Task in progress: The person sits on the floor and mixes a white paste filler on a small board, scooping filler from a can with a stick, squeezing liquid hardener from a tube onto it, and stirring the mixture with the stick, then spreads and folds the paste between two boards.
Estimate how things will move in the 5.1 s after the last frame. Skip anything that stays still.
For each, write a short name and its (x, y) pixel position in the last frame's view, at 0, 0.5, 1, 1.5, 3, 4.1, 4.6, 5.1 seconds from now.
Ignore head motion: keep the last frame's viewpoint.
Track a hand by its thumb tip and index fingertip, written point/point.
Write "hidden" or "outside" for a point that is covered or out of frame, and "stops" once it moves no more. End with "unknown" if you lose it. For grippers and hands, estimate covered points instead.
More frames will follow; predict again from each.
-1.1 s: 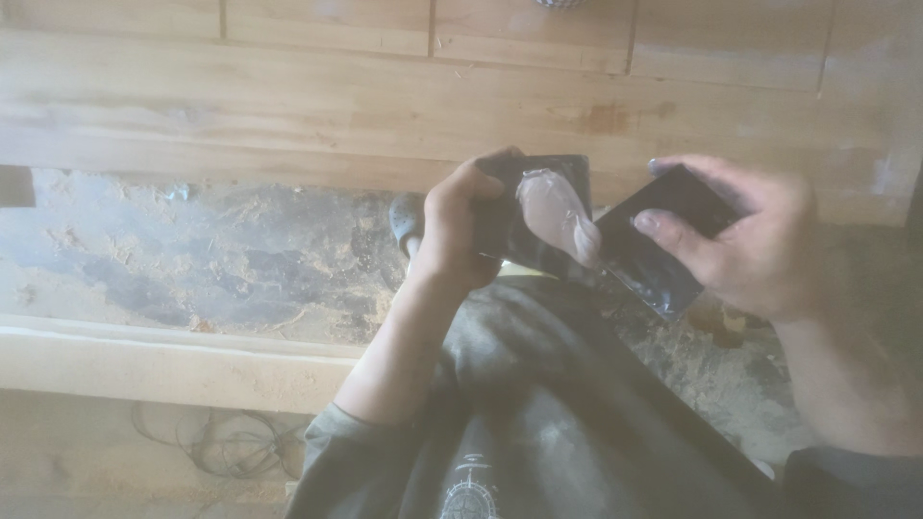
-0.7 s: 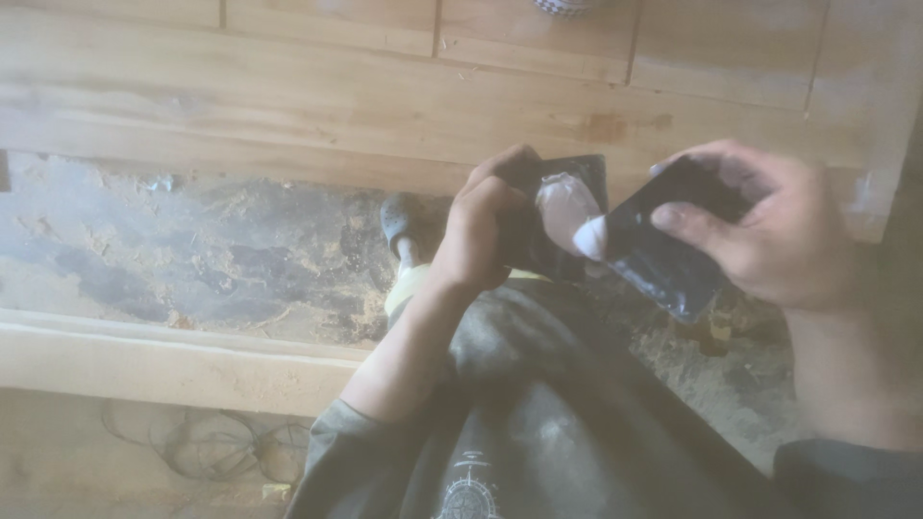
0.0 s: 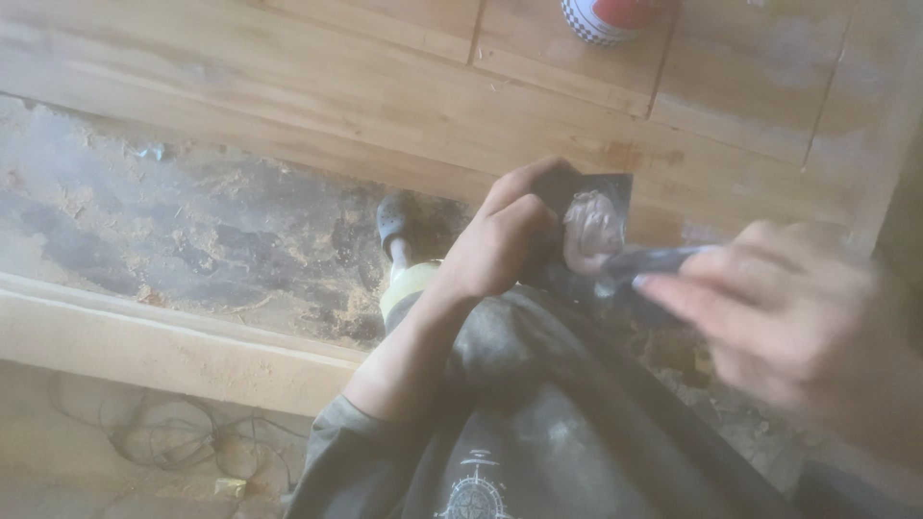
dark mixing board with a mound of paste: (581, 235) (588, 241) (587, 246) (578, 245) (557, 205) (590, 225) (552, 205) (579, 264)
black rectangular scraper board: (656, 281) (639, 284) (635, 277) (637, 272) (674, 293) (662, 206) (596, 313) (699, 246)
left hand: (541, 213)/(568, 176) (544, 219)/(580, 193) (540, 218)/(573, 188) (534, 227)/(572, 221) (496, 176)/(547, 145) (523, 194)/(552, 170) (495, 188)/(524, 159) (543, 228)/(573, 195)
right hand: (710, 296)/(646, 261) (694, 301)/(643, 269) (701, 306)/(635, 277) (699, 319)/(634, 280) (680, 360)/(675, 306) (687, 196)/(661, 195) (617, 306)/(613, 255) (707, 229)/(714, 216)

